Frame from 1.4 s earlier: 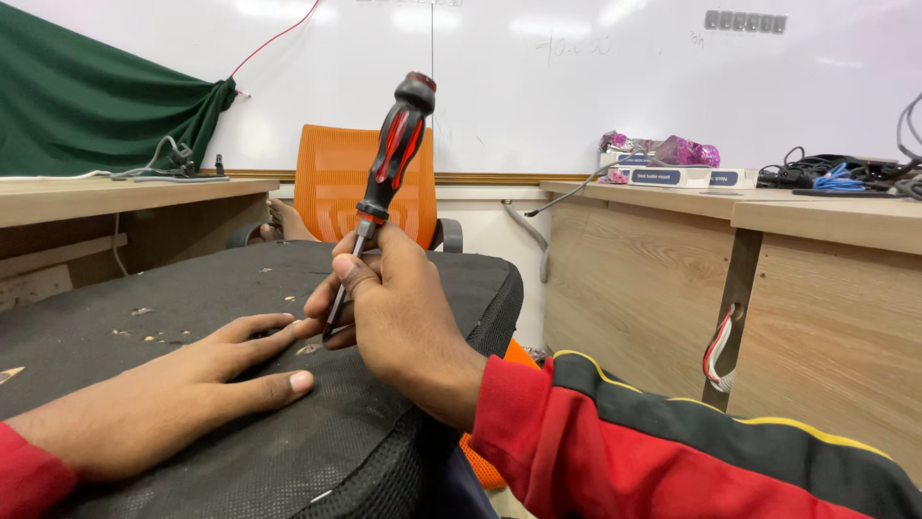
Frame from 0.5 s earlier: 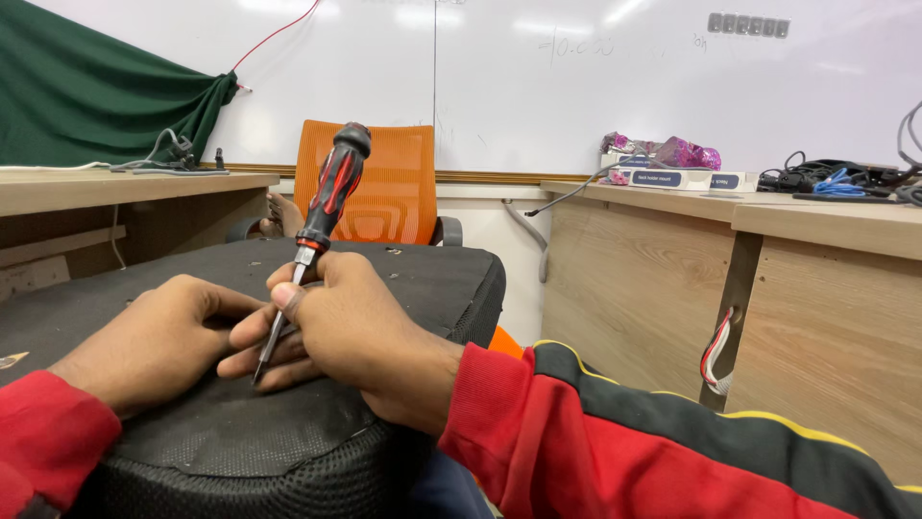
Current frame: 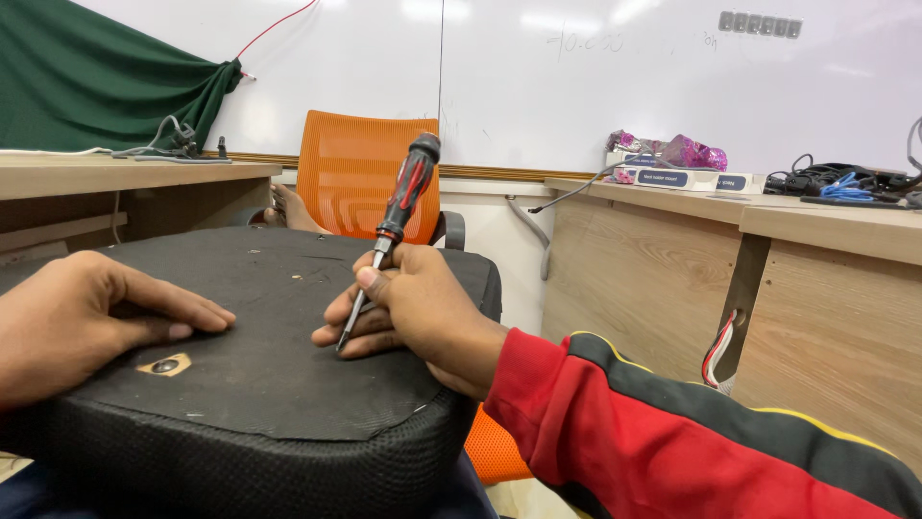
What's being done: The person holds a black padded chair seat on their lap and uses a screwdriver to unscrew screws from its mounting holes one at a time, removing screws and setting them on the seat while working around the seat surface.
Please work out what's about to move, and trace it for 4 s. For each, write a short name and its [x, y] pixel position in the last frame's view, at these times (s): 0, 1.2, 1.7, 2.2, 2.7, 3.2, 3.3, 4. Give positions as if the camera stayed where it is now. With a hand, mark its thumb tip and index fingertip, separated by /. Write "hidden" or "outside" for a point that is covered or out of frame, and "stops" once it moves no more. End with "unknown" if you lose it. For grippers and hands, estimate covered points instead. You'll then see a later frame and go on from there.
red and black screwdriver: [388, 236] [416, 245] [436, 244] [323, 235] [309, 232] [284, 240] [286, 243] [312, 247]
black padded chair seat: [252, 329] [240, 336] [265, 343] [245, 328] [254, 327] stops
small dark screw: [164, 366] [208, 395] [253, 407] [255, 385] [255, 385] [255, 385] [255, 385] [293, 366]
left hand: [196, 331]/[218, 322] [53, 353]/[68, 339] [56, 395]/[73, 384] [95, 347]/[107, 324] [206, 329]/[221, 310] [230, 393]/[252, 332] [238, 387]/[255, 335] [273, 358]/[293, 314]
right hand: [363, 261]/[352, 284] [403, 268]/[396, 284] [428, 268]/[424, 289] [305, 272]/[302, 283] [278, 299]/[280, 282] [272, 312]/[262, 297] [271, 310]/[263, 295] [294, 297]/[291, 287]

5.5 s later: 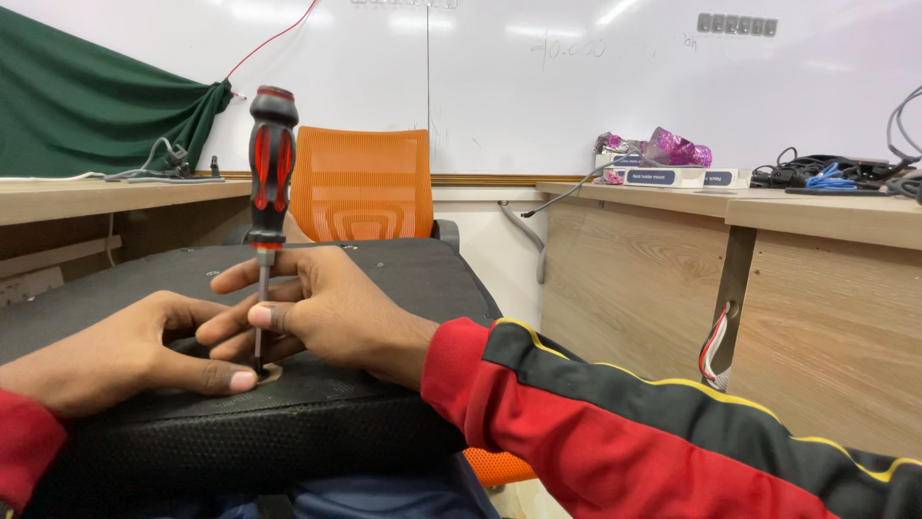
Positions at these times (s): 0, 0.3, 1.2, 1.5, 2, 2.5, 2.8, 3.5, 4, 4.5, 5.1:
red and black screwdriver: [267, 235] [250, 236] [233, 234] [229, 235] [254, 235] [261, 234] [261, 234] [226, 234] [244, 230] [252, 230] [244, 233]
small dark screw: [261, 375] [266, 373] [278, 368] [278, 372] [268, 377] stops
right hand: [253, 306]/[225, 290] [246, 300]/[233, 292] [234, 311]/[244, 289] [234, 292]/[214, 284] [242, 298]/[247, 287] [248, 305]/[245, 298] [239, 312]/[249, 303] [230, 321]/[226, 308] [234, 312]/[239, 299] [240, 308]/[240, 299] [241, 292]/[235, 282]

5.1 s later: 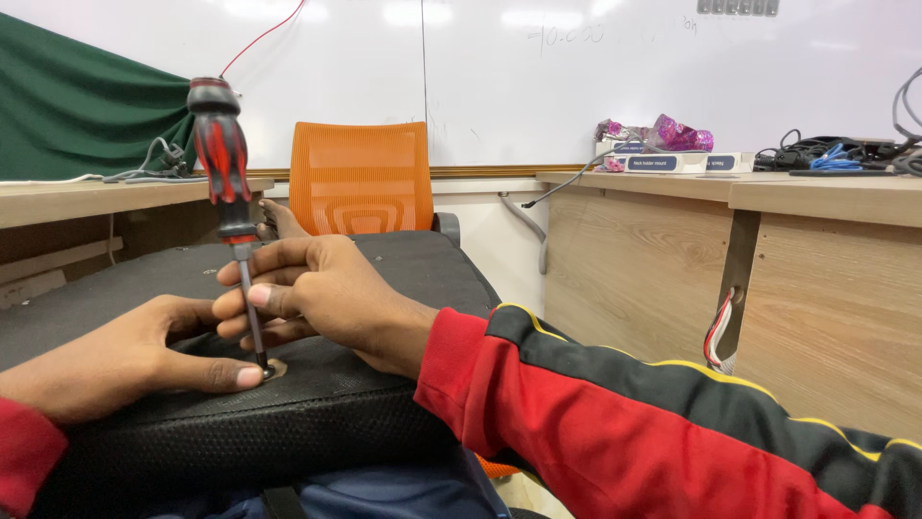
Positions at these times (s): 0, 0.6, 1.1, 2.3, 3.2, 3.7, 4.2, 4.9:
red and black screwdriver: [236, 226] [255, 228] [271, 233] [233, 224] [239, 226] [249, 225] [245, 223] [258, 226]
left hand: [246, 378]/[260, 352] [246, 363]/[271, 339] [253, 348]/[263, 340] [241, 366]/[251, 327] [247, 376]/[265, 339] [246, 376]/[266, 334] stops
right hand: [235, 285]/[230, 277] [245, 281]/[231, 274] [256, 285]/[238, 267] [240, 289]/[227, 283] [233, 288]/[216, 290] [237, 283]/[226, 274] [240, 291]/[233, 277] [237, 282]/[231, 273]

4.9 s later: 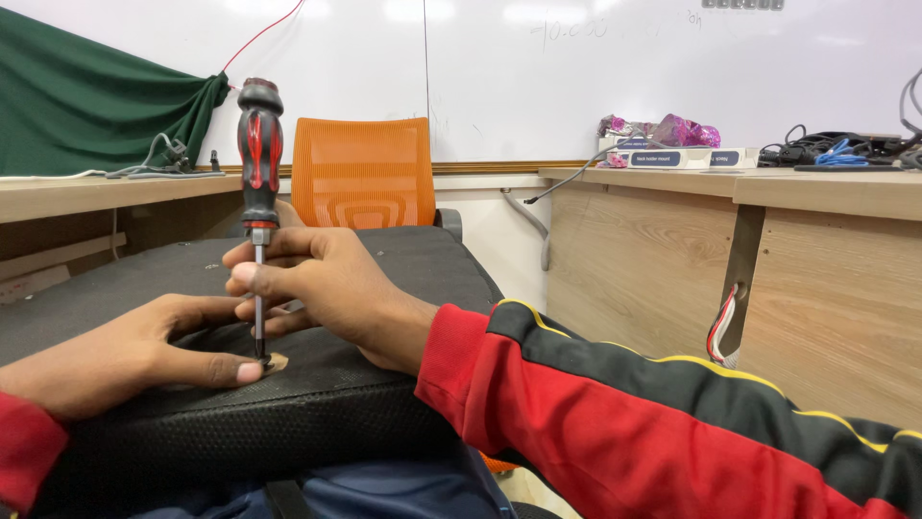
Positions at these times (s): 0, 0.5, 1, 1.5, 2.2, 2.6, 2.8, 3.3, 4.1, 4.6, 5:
red and black screwdriver: [259, 219] [244, 212] [248, 216] [259, 214] [266, 211] [228, 210] [231, 206] [227, 207] [247, 207] [255, 210] [239, 207]
left hand: [248, 369]/[266, 324] [254, 368]/[270, 329] [253, 369]/[263, 324] [233, 353]/[247, 311] [248, 347]/[261, 328] [242, 349]/[258, 336] [244, 349]/[263, 330] [247, 346]/[250, 333] [244, 352]/[269, 329] [244, 354]/[271, 325] [240, 357]/[263, 335]
right hand: [239, 275]/[233, 266] [233, 275]/[231, 264] [242, 270]/[232, 270] [243, 266]/[238, 263] [237, 265]/[241, 259] [227, 286]/[227, 271] [228, 288]/[233, 276] [231, 294]/[224, 272] [225, 282]/[229, 272] [231, 281]/[227, 274] [242, 280]/[220, 268]

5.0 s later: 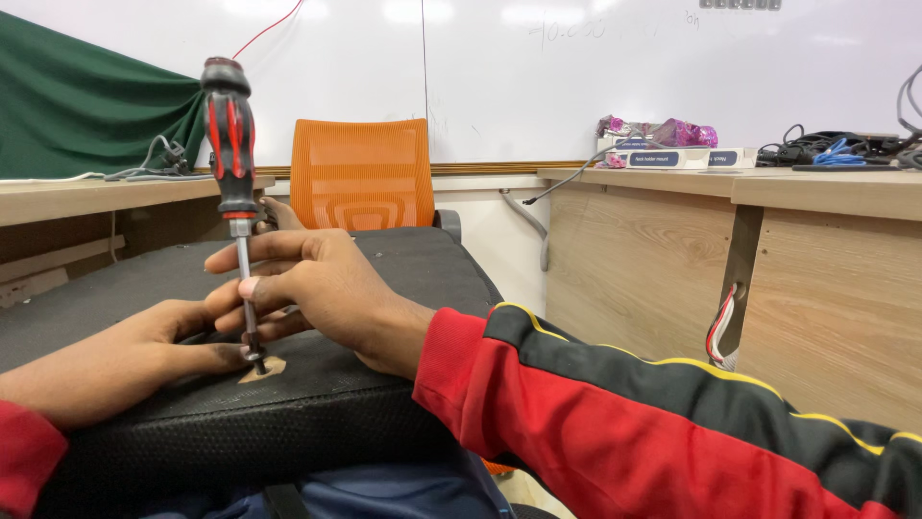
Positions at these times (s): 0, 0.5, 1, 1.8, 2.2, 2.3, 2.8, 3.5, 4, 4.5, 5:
red and black screwdriver: [238, 208] [259, 210] [257, 204] [253, 202] [246, 199] [247, 200] [228, 199] [261, 207] [262, 204] [290, 215] [323, 213]
small dark screw: [256, 362] [259, 360] [253, 359] [254, 360] [254, 359] [253, 361] [259, 359] [253, 359] [249, 360] [251, 361] [236, 322]
left hand: [239, 358]/[262, 336] [237, 354]/[252, 326] [238, 356]/[263, 326] [243, 370]/[262, 331] [244, 369]/[264, 332] [240, 369]/[260, 332] [233, 358]/[237, 330] [229, 354]/[227, 326] [243, 376]/[270, 354] [247, 374]/[261, 367] [237, 320]/[251, 329]
right hand: [241, 281]/[218, 269] [250, 283]/[234, 270] [236, 281]/[240, 268] [241, 277]/[238, 262] [229, 277]/[227, 270] [230, 278]/[228, 269] [231, 272]/[216, 264] [251, 263]/[227, 261] [250, 269]/[239, 262] [260, 251]/[239, 261] [299, 247]/[280, 255]

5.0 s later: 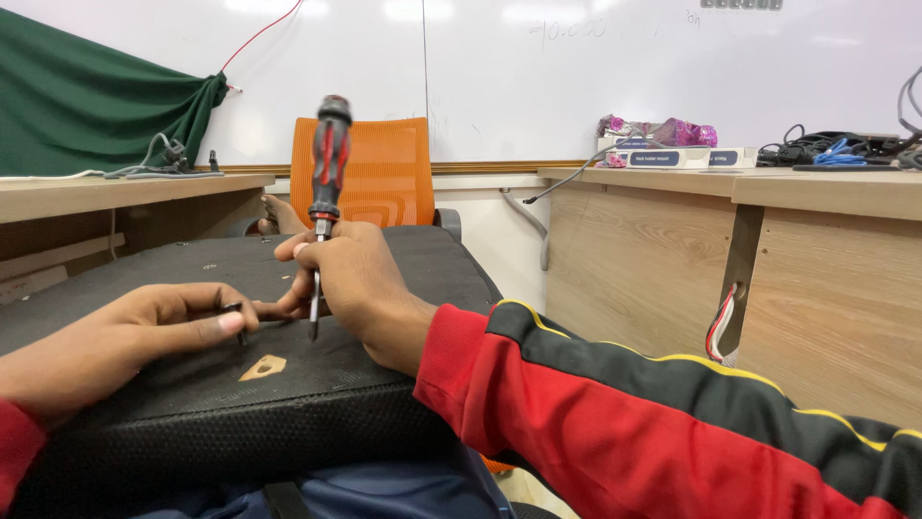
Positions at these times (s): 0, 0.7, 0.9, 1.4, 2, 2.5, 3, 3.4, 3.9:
red and black screwdriver: [324, 213] [220, 284] stops
small dark screw: [238, 321] [197, 280] [185, 272] [183, 272] [182, 276] [198, 284] [201, 289] stops
small dark screw: hidden [144, 364] [144, 364] [144, 364] [202, 347] [249, 334] [254, 338] [250, 343] [276, 333]
left hand: [238, 319]/[252, 329] [187, 281]/[224, 297] [190, 270]/[232, 289] [184, 268]/[221, 288] [185, 275]/[216, 293] [193, 284]/[221, 295] [193, 289]/[222, 300] [198, 289]/[223, 294] [203, 289]/[229, 294]
right hand: [301, 248]/[282, 255] [279, 293]/[245, 278] [238, 335]/[211, 328] [160, 438]/[151, 381] [103, 420]/[124, 399] [243, 364]/[233, 336] [248, 368]/[245, 339] [250, 360]/[232, 342] [285, 353]/[263, 353]

